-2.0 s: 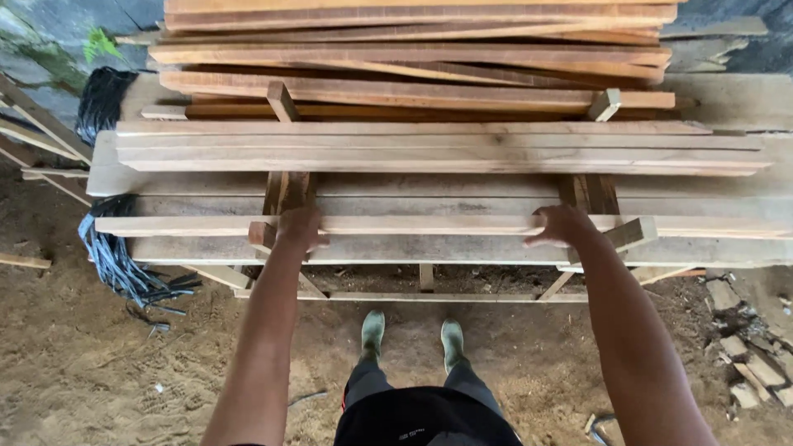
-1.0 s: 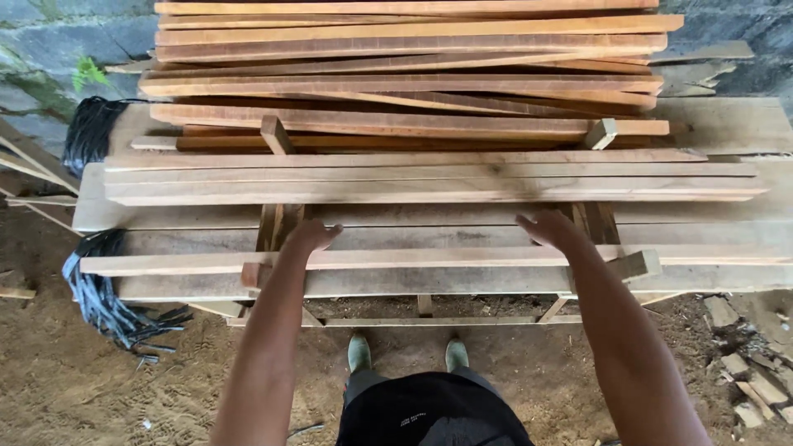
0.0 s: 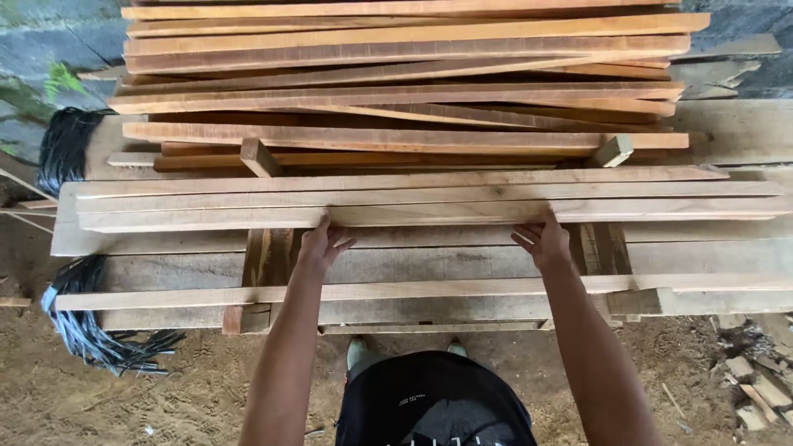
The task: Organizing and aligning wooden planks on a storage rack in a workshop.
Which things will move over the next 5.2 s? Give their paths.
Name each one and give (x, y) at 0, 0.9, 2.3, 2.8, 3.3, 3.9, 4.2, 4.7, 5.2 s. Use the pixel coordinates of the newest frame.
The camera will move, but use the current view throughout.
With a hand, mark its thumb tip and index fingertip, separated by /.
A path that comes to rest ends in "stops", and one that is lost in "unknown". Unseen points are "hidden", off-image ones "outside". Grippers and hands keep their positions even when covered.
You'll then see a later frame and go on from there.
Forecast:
long pale wooden plank: (431, 214) (436, 217) (443, 238) (439, 240) (438, 243) (438, 247) (437, 259) (440, 269) (441, 273)
left hand: (326, 213)/(337, 217) (328, 221)/(335, 224) (331, 236)/(335, 239) (321, 230)/(292, 227) (347, 236)/(329, 238) (348, 241)/(327, 243) (347, 259)/(341, 250) (348, 267)/(328, 263) (343, 269)/(326, 278)
right hand: (549, 207)/(534, 213) (548, 216)/(532, 223) (556, 227)/(540, 229) (553, 215)/(578, 212) (504, 234)/(504, 224) (506, 242)/(508, 232) (506, 255)/(515, 243) (510, 263)/(524, 260) (521, 263)/(520, 256)

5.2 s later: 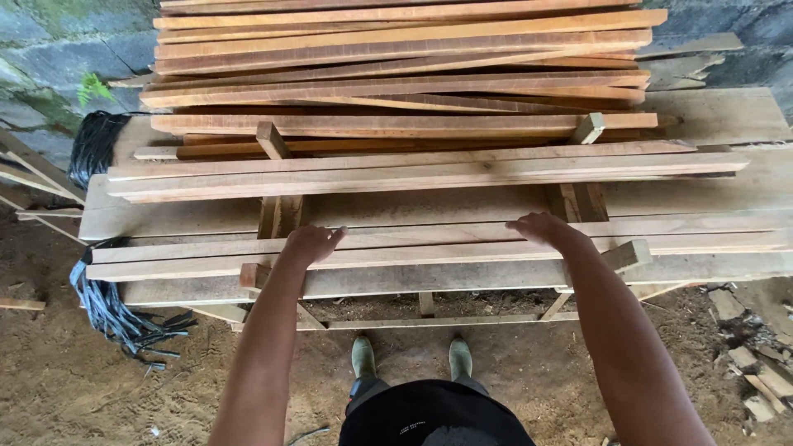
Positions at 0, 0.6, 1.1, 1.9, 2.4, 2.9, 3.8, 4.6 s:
left hand: (345, 230)/(330, 244) (414, 274)/(399, 231) (352, 276)/(338, 236) (357, 271)/(328, 236) (396, 236)/(374, 260) (380, 234)/(371, 238) (368, 184)/(362, 196) (361, 184)/(358, 196)
right hand: (508, 223)/(508, 222) (423, 270)/(432, 236) (481, 268)/(502, 235) (497, 258)/(523, 232) (443, 238)/(476, 254) (453, 228)/(477, 256) (496, 173)/(497, 191) (509, 173)/(502, 185)

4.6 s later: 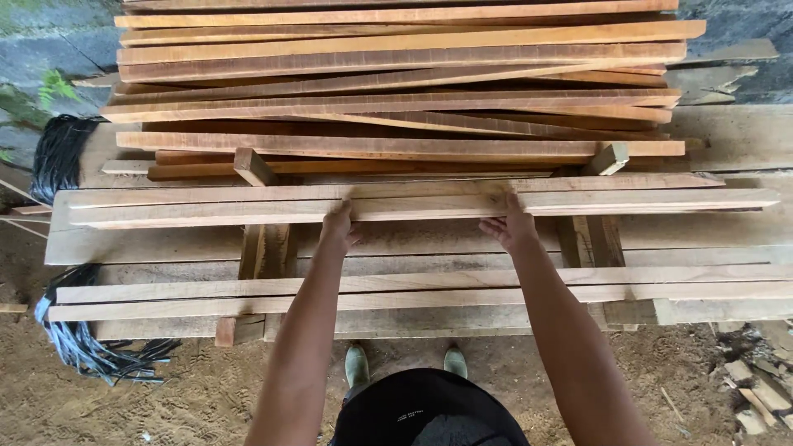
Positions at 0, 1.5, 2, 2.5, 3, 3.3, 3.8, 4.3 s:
long pale wooden plank: (426, 207) (426, 229) (423, 232) (424, 234) (429, 235) (423, 238) (421, 250) (422, 267)
left hand: (348, 198)/(346, 208) (343, 210)/(332, 225) (343, 215)/(336, 214) (351, 224)/(325, 231) (350, 226)/(321, 238) (349, 228)/(321, 238) (350, 239)/(321, 246) (349, 254)/(321, 254)
right hand: (511, 193)/(502, 202) (519, 204)/(532, 222) (479, 216)/(494, 225) (478, 219)/(497, 233) (480, 219)/(492, 222) (480, 222)/(496, 228) (482, 231)/(497, 232) (487, 247)/(502, 247)

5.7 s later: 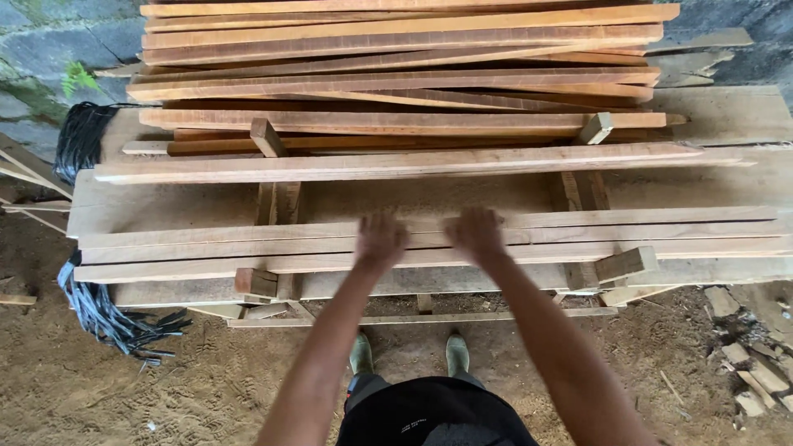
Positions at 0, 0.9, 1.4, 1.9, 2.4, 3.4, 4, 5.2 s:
left hand: (406, 228)/(392, 212) (323, 220)/(311, 227) (319, 212)/(311, 223) (318, 212)/(308, 217) (322, 215)/(307, 213) (393, 224)/(384, 224) (392, 217)/(383, 226) (392, 213)/(387, 217)
right hand: (441, 226)/(466, 224) (503, 216)/(514, 221) (504, 218)/(517, 221) (503, 215)/(517, 221) (504, 214)/(517, 217) (426, 230)/(447, 228) (428, 227)/(449, 227) (431, 221)/(453, 231)

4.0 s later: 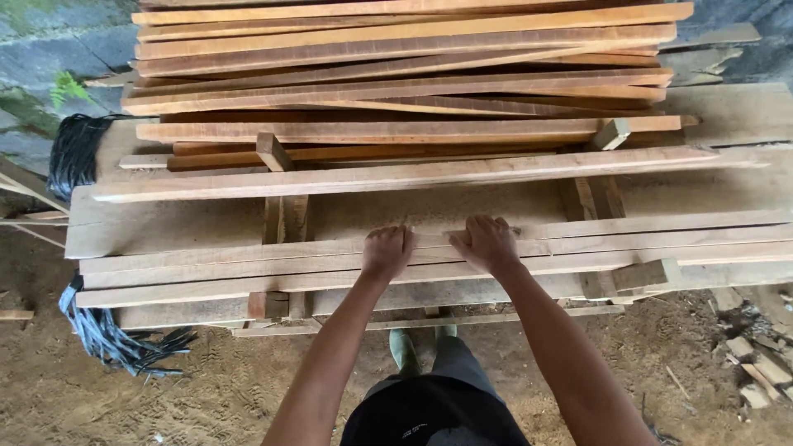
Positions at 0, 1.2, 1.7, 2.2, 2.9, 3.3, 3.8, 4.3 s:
left hand: (412, 228)/(402, 237) (412, 224)/(405, 227) (408, 215)/(391, 216) (362, 199)/(359, 187) (365, 200)/(362, 175) (383, 176)/(365, 173) (381, 175)/(363, 178) (383, 186)/(365, 187)
right hand: (450, 237)/(472, 236) (454, 231)/(475, 240) (463, 217)/(472, 200) (476, 192)/(485, 176) (475, 194)/(486, 179) (471, 190)/(486, 178) (459, 172)/(470, 165) (462, 178)/(479, 185)

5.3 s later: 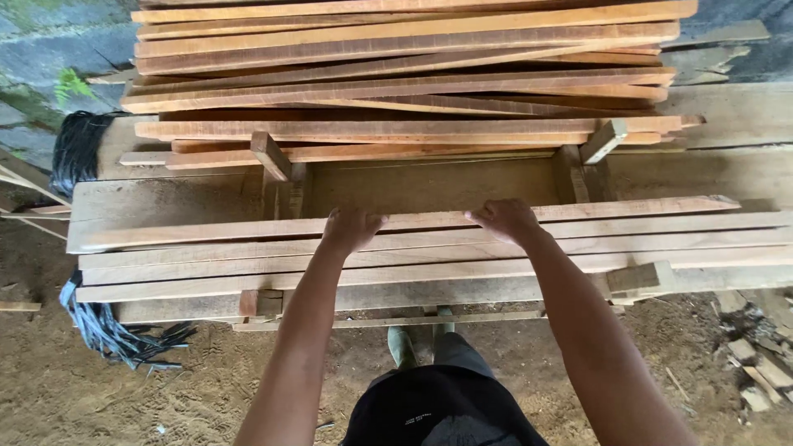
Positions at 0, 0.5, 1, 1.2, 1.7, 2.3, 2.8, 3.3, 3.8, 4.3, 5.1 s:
pinkish wooden plank with tapered end: (416, 222) (415, 227) (414, 226) (417, 228) (416, 225) (419, 227) (421, 226) (420, 227) (408, 227) (420, 227) (434, 228)
left hand: (388, 220)/(376, 221) (376, 220)/(370, 220) (382, 217)/(375, 221) (417, 220)/(409, 219) (348, 213)/(335, 240) (312, 218)/(304, 226) (312, 215)/(306, 231) (411, 230)/(402, 224) (504, 227)/(478, 213) (509, 224)/(480, 206) (515, 226)/(485, 216)
right hand: (465, 214)/(490, 225) (477, 217)/(489, 217) (477, 217)/(491, 220) (429, 224)/(447, 235) (488, 210)/(492, 221) (517, 214)/(531, 222) (517, 215)/(533, 226) (518, 211)/(529, 220) (505, 209)/(510, 212) (614, 220)/(638, 234) (634, 220)/(647, 215)

